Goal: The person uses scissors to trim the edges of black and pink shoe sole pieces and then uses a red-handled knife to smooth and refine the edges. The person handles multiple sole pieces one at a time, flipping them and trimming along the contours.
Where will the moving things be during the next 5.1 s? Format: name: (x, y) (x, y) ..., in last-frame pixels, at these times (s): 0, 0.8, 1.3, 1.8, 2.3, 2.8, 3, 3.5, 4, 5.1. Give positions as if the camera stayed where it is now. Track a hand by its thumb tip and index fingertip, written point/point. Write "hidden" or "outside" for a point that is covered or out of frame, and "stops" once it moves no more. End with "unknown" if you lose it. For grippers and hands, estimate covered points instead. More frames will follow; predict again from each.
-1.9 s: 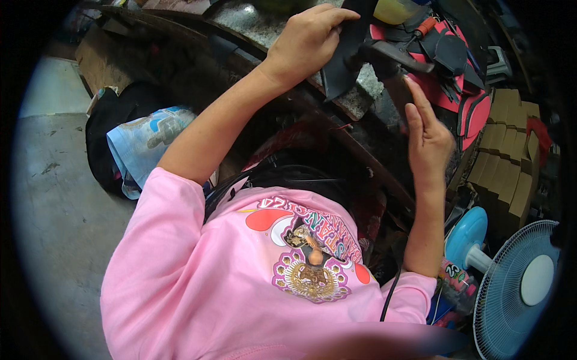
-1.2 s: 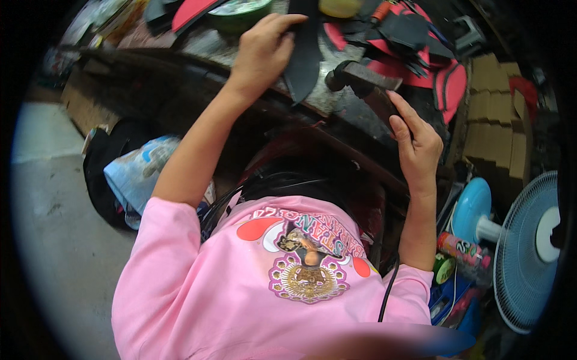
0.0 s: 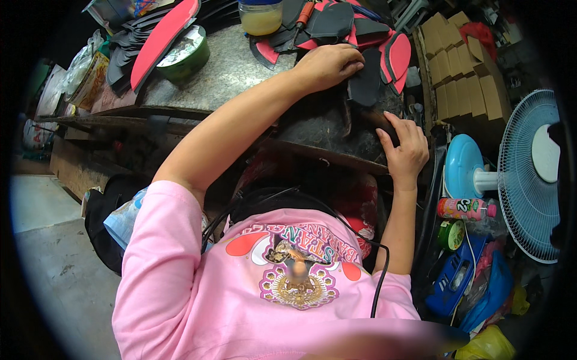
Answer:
left hand: (362, 69)/(362, 60) (359, 67)/(359, 62) (358, 67)/(359, 63) (358, 67)/(359, 64) (359, 67)/(360, 63) (361, 69)/(362, 64) (361, 69)/(362, 64) (360, 69)/(360, 64) (372, 69)/(370, 47) (363, 72)/(358, 64)
right hand: (379, 130)/(388, 114) (380, 127)/(388, 112) (381, 127)/(390, 112) (381, 128)/(390, 113) (382, 128)/(390, 113) (384, 129)/(391, 114) (383, 129)/(391, 114) (382, 129)/(389, 114) (380, 128)/(388, 114) (381, 72)/(387, 50)

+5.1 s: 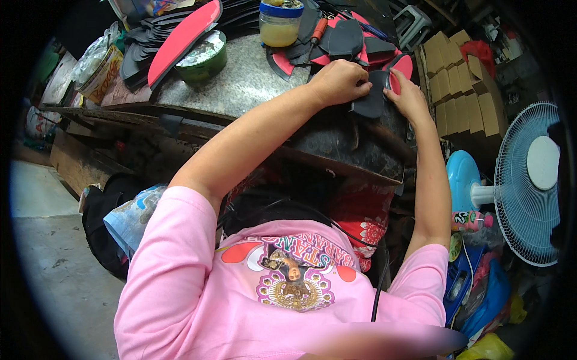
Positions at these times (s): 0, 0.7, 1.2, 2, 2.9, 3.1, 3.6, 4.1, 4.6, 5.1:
black sole piece: (371, 95) (370, 99) (386, 90) stops
pink and black sole piece: (401, 72) (432, 62) (355, 50) (329, 123) (329, 114) (328, 114) (326, 113) (323, 116) (325, 120) (329, 122)
left hand: (369, 88)/(365, 81) (367, 84)/(370, 79) (351, 56)/(354, 46) (299, 106)/(302, 84) (321, 92)/(322, 81) (316, 91)/(325, 78) (321, 84)/(322, 74) (318, 89)/(314, 81) (313, 94)/(309, 87) (319, 94)/(314, 90)
right hand: (385, 90)/(392, 68) (442, 104)/(460, 83) (379, 74)/(383, 53) (473, 122)/(394, 80) (351, 80)/(342, 81) (352, 80)/(348, 99) (344, 87)/(334, 85) (341, 90)/(333, 89) (337, 94)/(331, 92) (345, 89)/(337, 86)

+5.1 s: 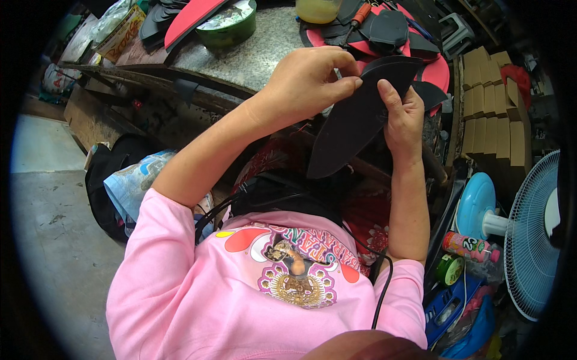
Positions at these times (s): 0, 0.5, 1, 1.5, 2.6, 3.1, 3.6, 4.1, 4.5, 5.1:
pink and black sole piece: (361, 114) (369, 121) (367, 128) (338, 39) (318, 81) (309, 79) (312, 82) (311, 82) (303, 82) (302, 84)
red-handled pointed tool: (360, 16) (360, 16) (360, 16) (366, 7) (346, 13) (356, 26) (327, 8) (340, 18) (332, 20) (326, 19)
left hand: (354, 81)/(349, 76) (369, 79)/(374, 83) (355, 92)/(380, 79) (302, 60)/(298, 48) (291, 64)/(283, 54) (288, 67)/(287, 59) (283, 71)/(278, 59) (279, 76)/(280, 64) (276, 76)/(273, 64) (277, 78)/(272, 68)
right hand: (384, 81)/(375, 77) (400, 82)/(388, 73) (388, 87)/(372, 77) (348, 19)/(354, 15) (318, 30)/(327, 16) (326, 35)/(338, 23) (309, 34)/(314, 18) (318, 33)/(323, 24) (302, 44)/(307, 30) (304, 37)/(308, 26)

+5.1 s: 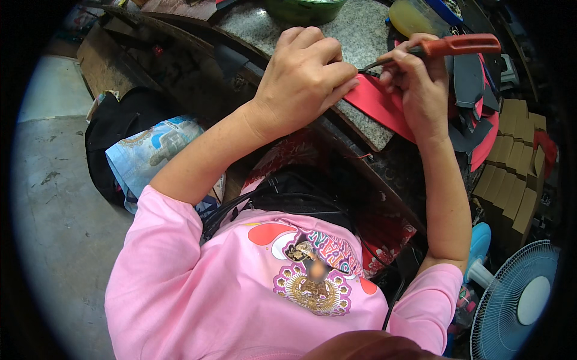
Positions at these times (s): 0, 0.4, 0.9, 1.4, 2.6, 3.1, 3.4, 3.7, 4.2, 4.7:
pink and black sole piece: (379, 103) (375, 101) (373, 101) (371, 101) (368, 102) (385, 105) (398, 103) (433, 101) (395, 125) (419, 138)
red-handled pointed tool: (435, 49) (427, 43) (429, 44) (424, 44) (416, 49) (489, 48) (525, 80) (508, 100) stops
left hand: (351, 84)/(350, 71) (341, 87)/(341, 72) (341, 86)/(340, 71) (338, 77)/(337, 68) (325, 84)/(331, 75) (330, 75)/(327, 68) (343, 62)/(344, 57) (399, 13)/(423, 6) (458, 62)/(459, 59) (455, 70)/(450, 74)
right hand: (399, 51)/(407, 41) (393, 50)/(402, 37) (395, 48)/(404, 38) (387, 54)/(395, 40) (372, 59)/(382, 44) (448, 62)/(450, 38) (505, 90)/(514, 79) (503, 89)/(513, 79) (451, 90)/(445, 92) (456, 95)/(448, 86)

